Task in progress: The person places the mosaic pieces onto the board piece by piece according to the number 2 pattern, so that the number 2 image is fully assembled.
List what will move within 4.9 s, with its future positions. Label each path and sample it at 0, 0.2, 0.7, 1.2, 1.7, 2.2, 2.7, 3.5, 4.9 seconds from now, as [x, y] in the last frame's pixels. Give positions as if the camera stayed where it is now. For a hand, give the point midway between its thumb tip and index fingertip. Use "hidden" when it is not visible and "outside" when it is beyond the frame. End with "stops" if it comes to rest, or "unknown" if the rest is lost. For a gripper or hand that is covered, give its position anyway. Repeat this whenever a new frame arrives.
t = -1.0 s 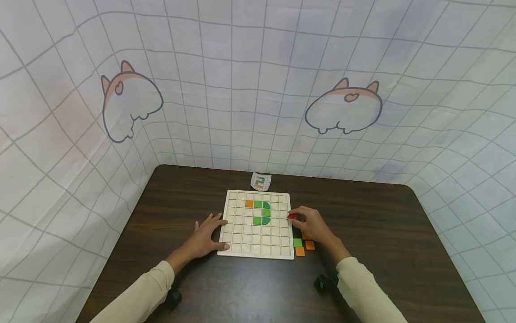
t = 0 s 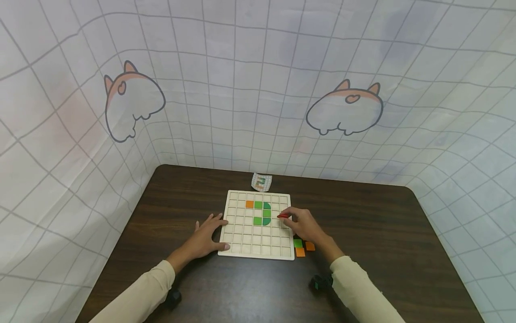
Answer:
red quarter-circle tile: [283, 216] [280, 216] [272, 215] [262, 217] [254, 219] [249, 219] stops
right hand: [278, 216] [276, 215] [270, 215] [261, 216] [252, 217] [248, 218] [248, 218] [248, 219] [294, 234]

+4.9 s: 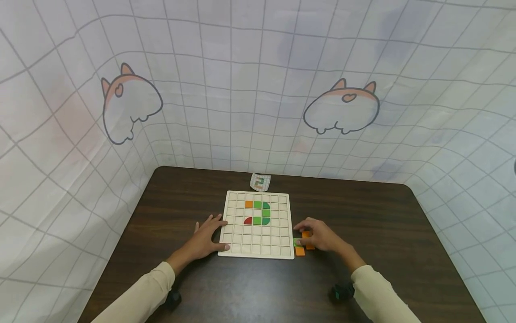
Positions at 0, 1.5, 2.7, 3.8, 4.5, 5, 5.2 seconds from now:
green square tile: [297, 242] [297, 238] [293, 228] [259, 225] [248, 229] stops
right hand: [293, 233] [294, 235] [291, 225] [259, 223] [249, 227] stops

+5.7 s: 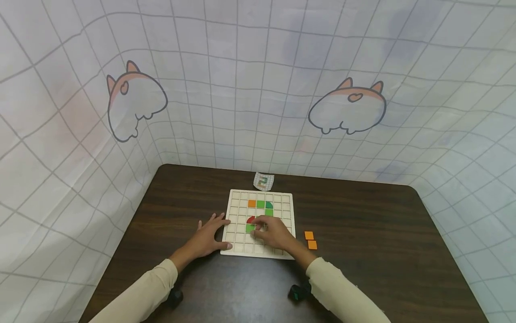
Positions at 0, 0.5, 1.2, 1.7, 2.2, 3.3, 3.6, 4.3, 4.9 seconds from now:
orange square tile: [309, 235] [309, 235] [309, 235] [309, 233] [309, 234] [308, 233] [308, 234] [302, 230] [285, 233]
right hand: [251, 226] [273, 226] [306, 231] [305, 230] [305, 231] [304, 230] [304, 229] [296, 227] [283, 231]

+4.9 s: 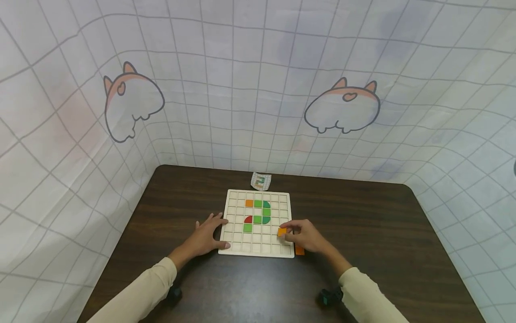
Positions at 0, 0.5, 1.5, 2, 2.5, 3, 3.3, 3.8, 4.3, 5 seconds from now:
orange square tile: [282, 231] [265, 233] [250, 236] stops
right hand: [280, 230] [263, 232] [249, 234] [247, 235] [246, 234] [250, 236] [266, 234] [303, 237] [305, 241] [304, 241]

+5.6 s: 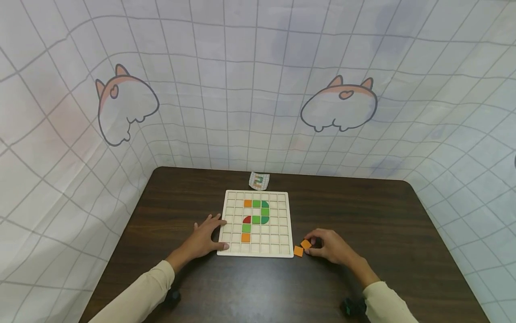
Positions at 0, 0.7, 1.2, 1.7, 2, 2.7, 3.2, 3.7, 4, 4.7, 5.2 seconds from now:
orange square tile: [306, 244] [309, 240] [302, 242] [291, 241] [281, 239] [263, 238] [257, 237] stops
right hand: [302, 243] [305, 238] [299, 238] [288, 239] [278, 238] [261, 236] [255, 235] [254, 235] [256, 234] [289, 234] [294, 244]

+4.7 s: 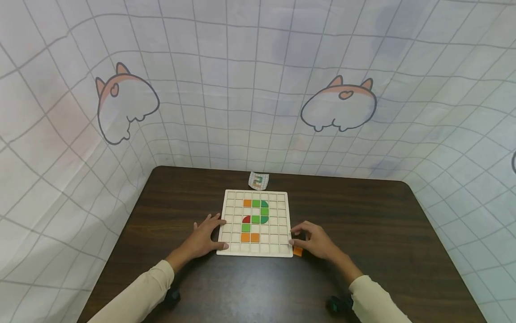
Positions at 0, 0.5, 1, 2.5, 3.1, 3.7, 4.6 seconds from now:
orange square tile: [298, 251] [298, 251] [299, 248] [278, 238] [267, 237] stops
right hand: [288, 234] [293, 244] [294, 245] [275, 236] [264, 235] stops

